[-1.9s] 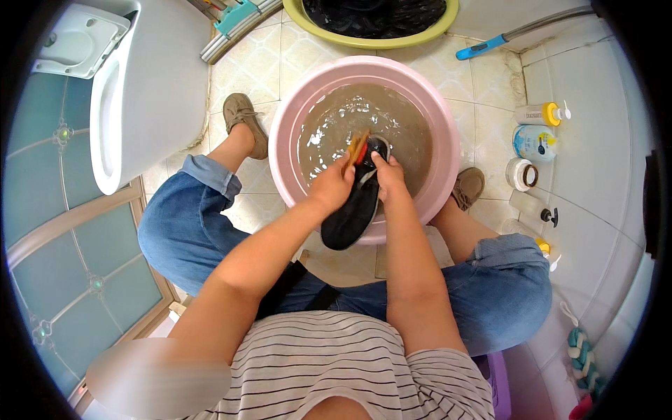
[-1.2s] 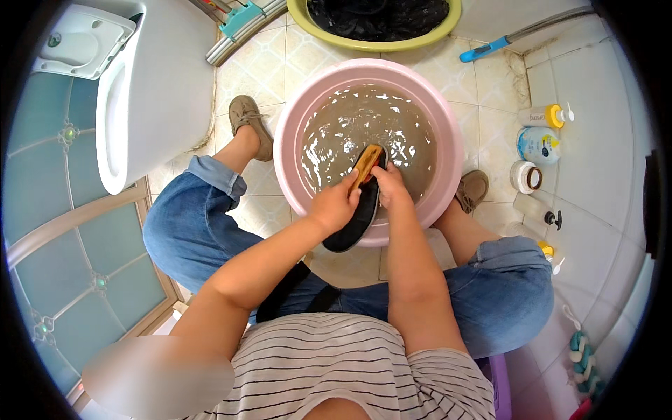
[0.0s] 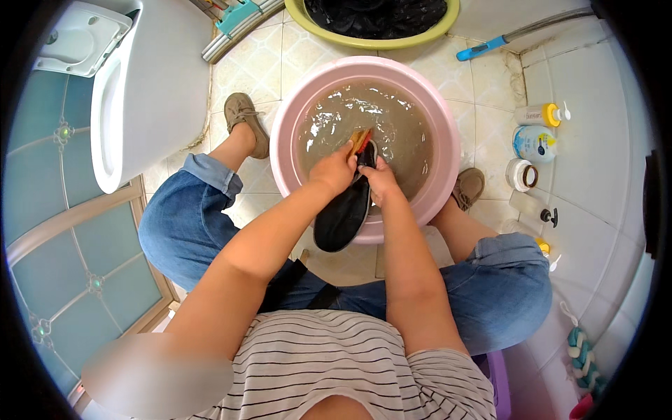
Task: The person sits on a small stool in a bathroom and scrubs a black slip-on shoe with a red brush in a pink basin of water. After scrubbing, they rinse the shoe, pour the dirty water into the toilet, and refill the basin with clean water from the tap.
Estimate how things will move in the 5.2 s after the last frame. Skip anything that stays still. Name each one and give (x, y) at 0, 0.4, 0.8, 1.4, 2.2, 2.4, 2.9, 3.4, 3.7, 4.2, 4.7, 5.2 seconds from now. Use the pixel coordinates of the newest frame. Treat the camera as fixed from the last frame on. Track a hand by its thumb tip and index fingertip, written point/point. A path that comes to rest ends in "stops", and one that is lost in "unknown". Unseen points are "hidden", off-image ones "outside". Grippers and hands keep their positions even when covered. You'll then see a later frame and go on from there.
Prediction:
black slip-on shoe: (348, 203) (350, 201) (356, 205) (350, 198) (366, 169) (368, 167) (371, 160) (373, 156) (370, 155) (376, 143) (381, 149) (344, 156)
wooden brush with red bristles: (358, 145) (362, 152) (363, 162) (358, 138) (321, 128) (321, 122) (320, 128) (320, 126) (318, 108) (174, 266) (251, 286) hidden
left hand: (353, 160)/(349, 144) (356, 170)/(353, 154) (354, 182)/(352, 163) (352, 159)/(348, 143) (314, 159)/(303, 142) (311, 156)/(299, 137) (305, 151)/(300, 138) (309, 162)/(304, 146) (305, 146)/(299, 125) (193, 285)/(186, 281) (239, 282)/(233, 286) (274, 185)/(250, 153)
right hand: (359, 168)/(361, 154) (363, 167)/(366, 155) (365, 169)/(368, 155) (362, 164)/(365, 150) (387, 148)/(388, 130) (392, 147)/(393, 128) (400, 143)/(402, 125) (406, 139)/(407, 126) (407, 132)/(402, 119) (407, 115)/(397, 108) (409, 120)/(401, 111) (407, 119)/(394, 98)

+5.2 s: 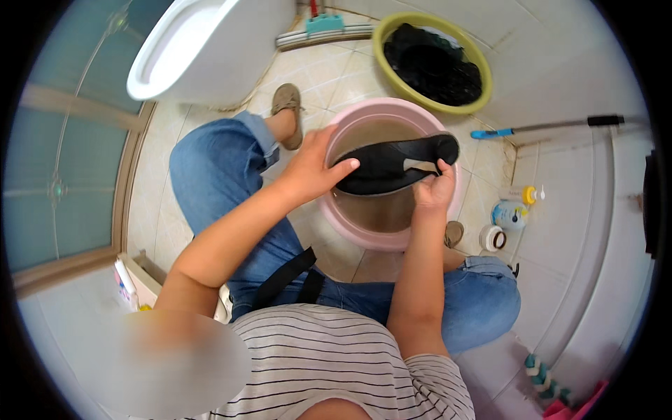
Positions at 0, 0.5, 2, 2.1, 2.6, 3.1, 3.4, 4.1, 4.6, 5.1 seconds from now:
black slip-on shoe: (394, 165) (391, 158) (364, 159) (368, 161) (374, 173) (362, 159) (367, 149) (413, 163) (401, 159) (416, 155)
left hand: (344, 160)/(331, 129) (369, 145)/(358, 137) (362, 118)/(345, 119) (362, 118)/(345, 121) (366, 135)/(362, 147) (350, 117)/(340, 131) (374, 126)/(357, 121) (402, 124)/(393, 147) (373, 121)/(372, 136) (400, 176)/(391, 128)
right hand: (438, 159)/(433, 142) (453, 156)/(441, 141) (422, 151)/(403, 153) (421, 149)/(401, 150) (421, 145)/(407, 157) (418, 154)/(403, 152) (412, 152)/(400, 149) (444, 158)/(429, 151) (440, 156)/(419, 140) (449, 158)/(424, 143)

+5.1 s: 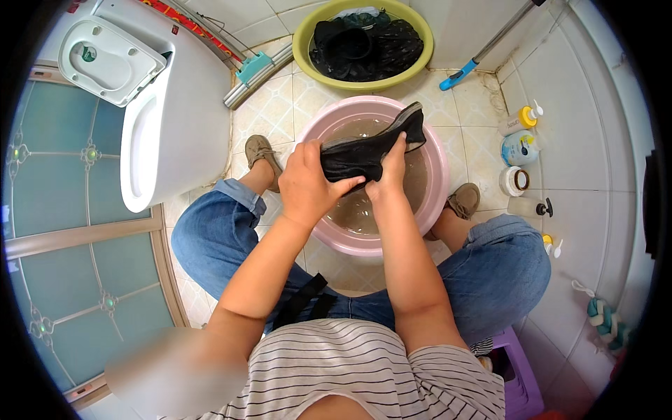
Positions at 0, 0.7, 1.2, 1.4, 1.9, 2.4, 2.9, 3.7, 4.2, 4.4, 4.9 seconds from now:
black slip-on shoe: (365, 150) (357, 164) (357, 162) (359, 162) (345, 205) (342, 223) (356, 165) (367, 211) (362, 222) (359, 226) (353, 219)
left hand: (354, 181)/(318, 143) (349, 197)/(351, 176) (347, 188)/(344, 180) (342, 184)/(332, 174) (340, 147)/(331, 141) (335, 162)/(327, 179) (318, 116)/(312, 134) (373, 196)/(367, 216) (381, 201)/(366, 223) (387, 202)/(368, 223) (371, 193)/(373, 211)
right hand: (404, 132)/(376, 130) (381, 122)/(357, 131) (376, 127)/(358, 137) (375, 132)/(367, 142) (324, 182)/(342, 162) (316, 202)/(339, 191) (408, 140)/(392, 147) (403, 125)/(388, 147) (384, 110)/(373, 136) (376, 108)/(368, 136) (372, 112)/(355, 138)

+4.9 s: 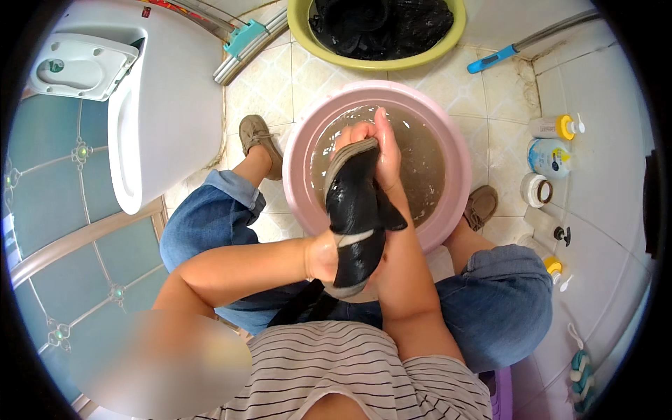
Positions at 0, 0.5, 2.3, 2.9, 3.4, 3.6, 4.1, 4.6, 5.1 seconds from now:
black slip-on shoe: (357, 213) (356, 174) (240, 300) stops
pink plastic basin: (377, 171) (377, 171) (386, 170) (385, 182) (388, 186) (381, 184) (269, 181) (87, 216) (94, 216)
left hand: (374, 221)/(373, 248) (323, 173)/(307, 144) (169, 192)/(179, 183) (308, 194)/(297, 198) (314, 196)/(307, 201) (297, 188)/(293, 196) (167, 207)/(185, 229) (68, 240)/(83, 254) (83, 248)/(98, 261)
right hand: (384, 111)/(359, 146) (415, 139)/(408, 152) (429, 147)/(444, 131) (457, 151)/(469, 156) (460, 159)/(473, 161) (463, 150)/(475, 153) (422, 39)/(458, 53) (71, 72)/(92, 48) (72, 119)/(78, 93)

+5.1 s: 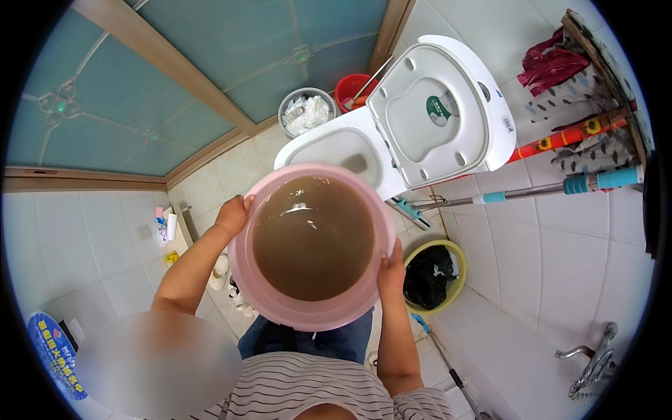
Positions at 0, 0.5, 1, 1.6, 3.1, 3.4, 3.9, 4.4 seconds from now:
pink plastic basin: (313, 247) (320, 246) (318, 244) (307, 244) (291, 230) (331, 218) (330, 207) (334, 185)
left hand: (251, 196)/(243, 207) (258, 201)/(249, 211) (259, 198)/(248, 207) (249, 191)/(237, 198) (220, 187)/(222, 180) (248, 190)/(247, 183) (234, 190)/(235, 186) (232, 179)/(230, 174)
right hand: (386, 258)/(399, 240) (391, 242)/(401, 227) (389, 243)/(399, 230) (380, 244)/(389, 234) (374, 216)/(380, 203) (410, 202)/(422, 181) (419, 198)/(428, 177) (428, 195)/(440, 181)

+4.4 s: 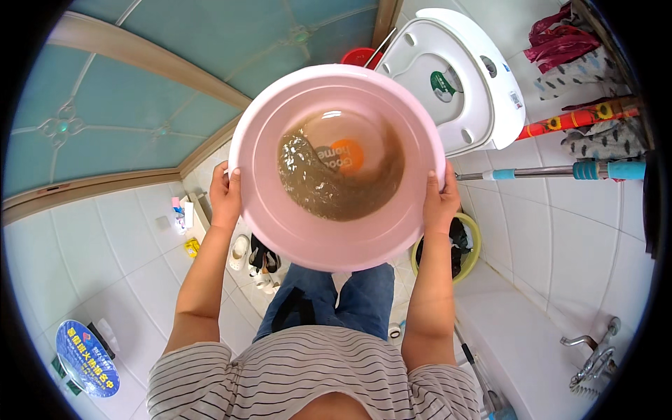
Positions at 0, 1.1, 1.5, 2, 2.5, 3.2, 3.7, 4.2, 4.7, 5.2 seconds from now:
pink plastic basin: (337, 168) (320, 195) (310, 154) (321, 136) (332, 111) (308, 135) (357, 194) (511, 303) (511, 321) (516, 315)
chrome tap lever: (578, 379) (578, 379) (578, 379) (578, 379) (578, 379) (578, 379) (578, 379) (576, 363) (579, 368) (578, 370)
left hand: (238, 170)/(236, 164) (239, 187)/(242, 174) (259, 152)/(263, 142) (303, 137)/(302, 124) (305, 144)/(308, 144) (273, 144)/(274, 135) (274, 225)/(279, 203) (474, 292)/(484, 272) (483, 308)/(492, 296) (487, 310)/(496, 298)
right hand: (432, 174)/(444, 159) (405, 179)/(413, 170) (390, 226)/(395, 222) (371, 244)/(375, 238) (372, 246)/(376, 240) (376, 270)/(381, 262) (463, 313)/(466, 306) (568, 358)/(573, 357) stops

